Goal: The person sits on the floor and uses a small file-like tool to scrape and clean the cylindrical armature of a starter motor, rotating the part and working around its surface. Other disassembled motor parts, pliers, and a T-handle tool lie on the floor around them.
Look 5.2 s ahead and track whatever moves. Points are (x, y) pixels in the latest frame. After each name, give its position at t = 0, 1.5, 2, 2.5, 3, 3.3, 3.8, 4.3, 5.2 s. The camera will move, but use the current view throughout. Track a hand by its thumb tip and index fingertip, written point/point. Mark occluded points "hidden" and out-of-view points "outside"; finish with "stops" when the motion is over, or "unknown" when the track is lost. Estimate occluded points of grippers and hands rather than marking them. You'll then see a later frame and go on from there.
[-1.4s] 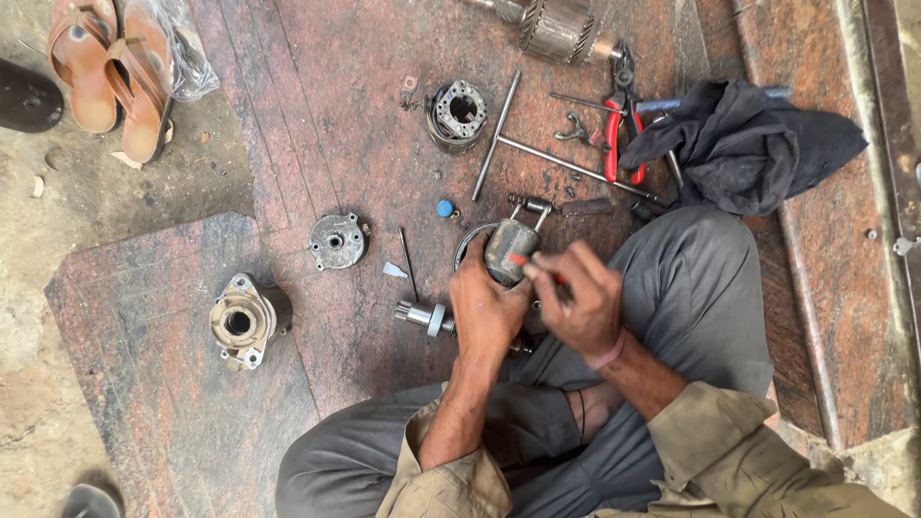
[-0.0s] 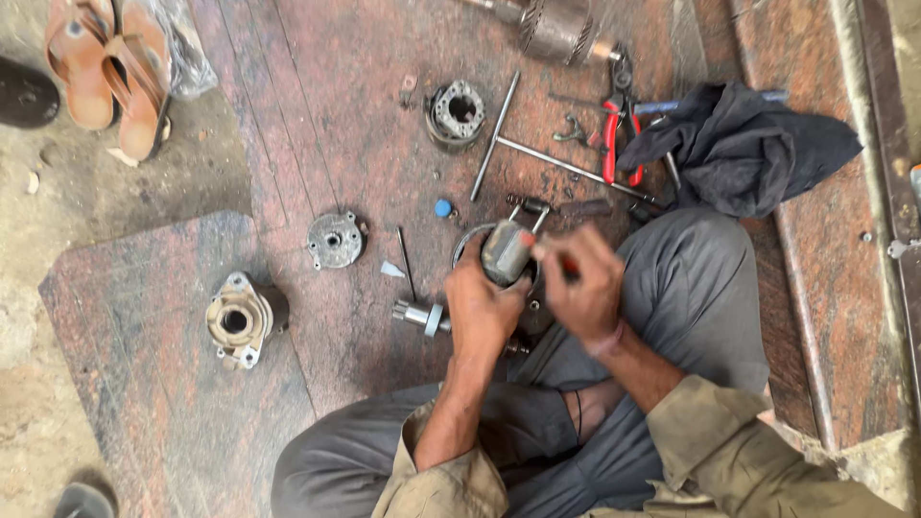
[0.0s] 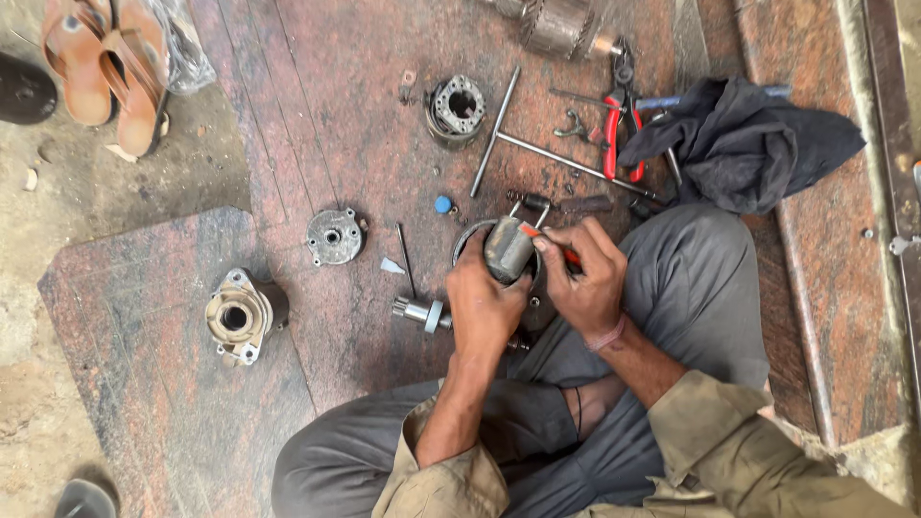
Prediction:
small red file-like scraper: (550, 243) (547, 249) (549, 248) (525, 279) (540, 266) (525, 283) (525, 285) (544, 259) (545, 252)
right hand: (544, 251)/(542, 252) (546, 249)/(548, 247) (550, 248)/(552, 242) (530, 270)/(530, 261) (540, 263)/(534, 259) (528, 280)/(523, 268) (528, 282)/(525, 273) (542, 257)/(544, 247) (541, 257)/(534, 246)

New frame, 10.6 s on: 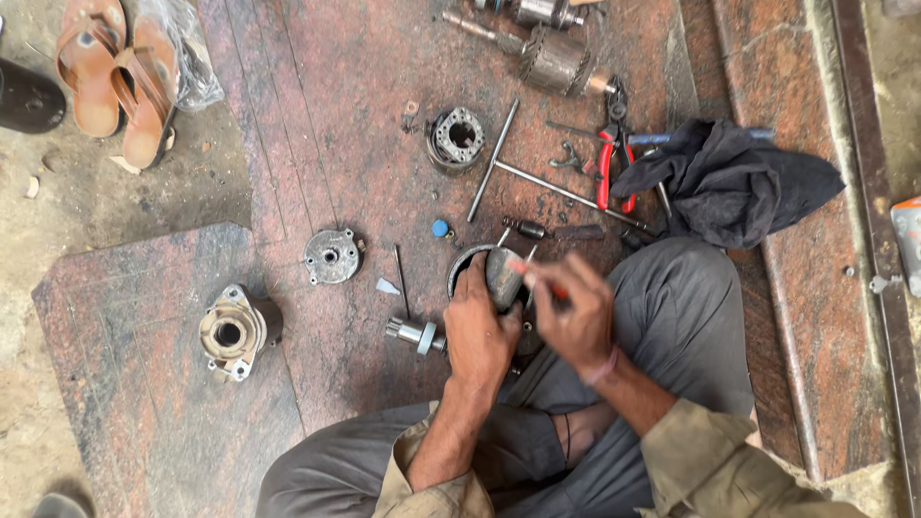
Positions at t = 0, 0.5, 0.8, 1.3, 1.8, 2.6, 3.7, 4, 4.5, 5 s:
small red file-like scraper: (537, 278) (535, 283) (538, 281) (539, 275) (535, 282) (527, 293) (516, 306) (539, 284) (540, 279) (516, 313)
right hand: (537, 281)/(528, 271) (537, 284)/(529, 275) (535, 281)/(530, 269) (536, 276)/(534, 269) (533, 284)/(526, 275) (528, 293)/(522, 287) (518, 309)/(511, 294) (531, 280)/(529, 269) (536, 280)/(535, 277) (517, 313)/(510, 302)

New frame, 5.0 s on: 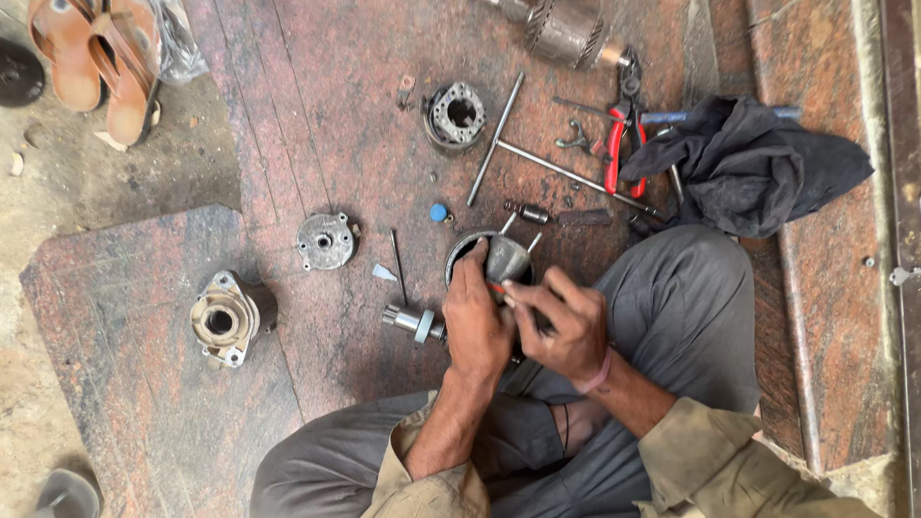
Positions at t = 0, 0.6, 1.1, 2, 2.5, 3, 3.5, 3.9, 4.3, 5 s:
small red file-like scraper: (517, 299) (543, 273) (544, 268) (549, 264) (537, 279) (531, 281) (528, 288) (547, 264) (533, 290) (542, 278)
left hand: (505, 295)/(480, 241) (510, 297)/(488, 242) (504, 298)/(485, 246) (508, 293)/(487, 245) (514, 284)/(484, 242) stops
right hand: (518, 299)/(511, 288) (543, 273)/(534, 263) (542, 269)/(538, 266) (545, 265)/(542, 260) (536, 272)/(527, 273) (532, 273)/(528, 265) (530, 278)/(527, 275) (543, 265)/(541, 264) (533, 277)/(534, 279) (540, 273)/(541, 280)

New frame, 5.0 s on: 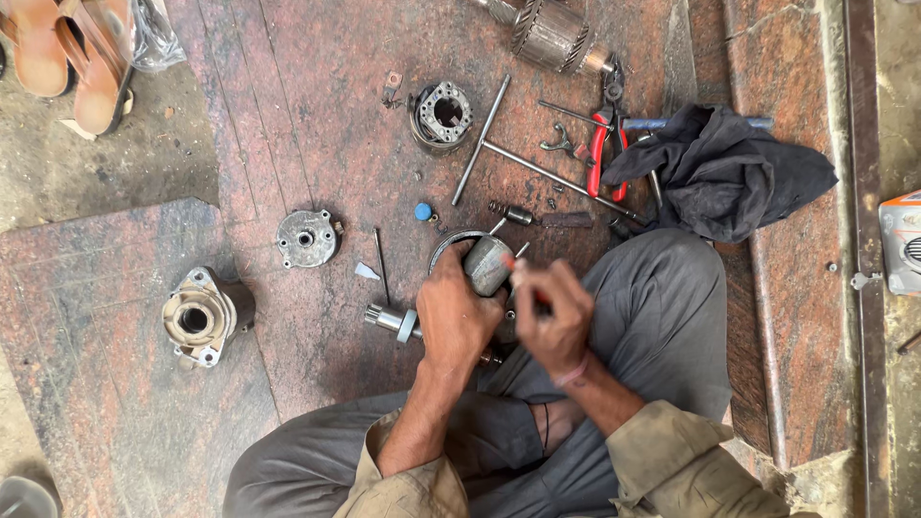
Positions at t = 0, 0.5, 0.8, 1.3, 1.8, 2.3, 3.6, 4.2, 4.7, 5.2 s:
small red file-like scraper: (525, 279) (529, 275) (528, 281) (529, 276) (529, 275) (519, 289) (509, 295) (513, 289) (527, 274) (527, 274)
left hand: (499, 284)/(468, 245) (498, 286)/(470, 245) (497, 288)/(469, 248) (497, 291)/(467, 249) (493, 304)/(469, 249) (510, 293)/(477, 246) (507, 283)/(475, 236) (507, 279)/(474, 230) (505, 284)/(475, 230) (505, 286)/(473, 233)
right hand: (523, 274)/(524, 281) (530, 278)/(527, 276) (527, 279)/(523, 284) (527, 277)/(524, 276) (529, 278)/(526, 277) (522, 286)/(519, 274) (513, 293)/(506, 285) (519, 284)/(511, 281) (526, 271)/(522, 276) (527, 269)/(524, 274)

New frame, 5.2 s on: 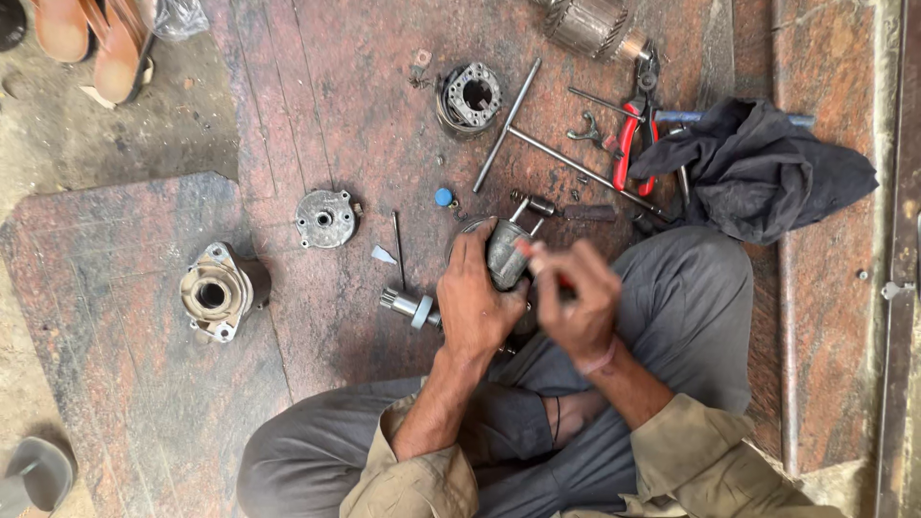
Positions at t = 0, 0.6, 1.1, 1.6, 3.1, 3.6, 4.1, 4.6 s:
small red file-like scraper: (544, 266) (525, 283) (521, 287) (530, 281) (558, 257) (561, 251) (540, 267) (533, 276)
right hand: (545, 261)/(541, 266) (535, 276)/(528, 273) (522, 287)/(518, 273) (536, 274)/(529, 267) (552, 249)/(548, 237) (553, 249)/(553, 242) (542, 264)/(535, 261) (533, 273)/(528, 264)

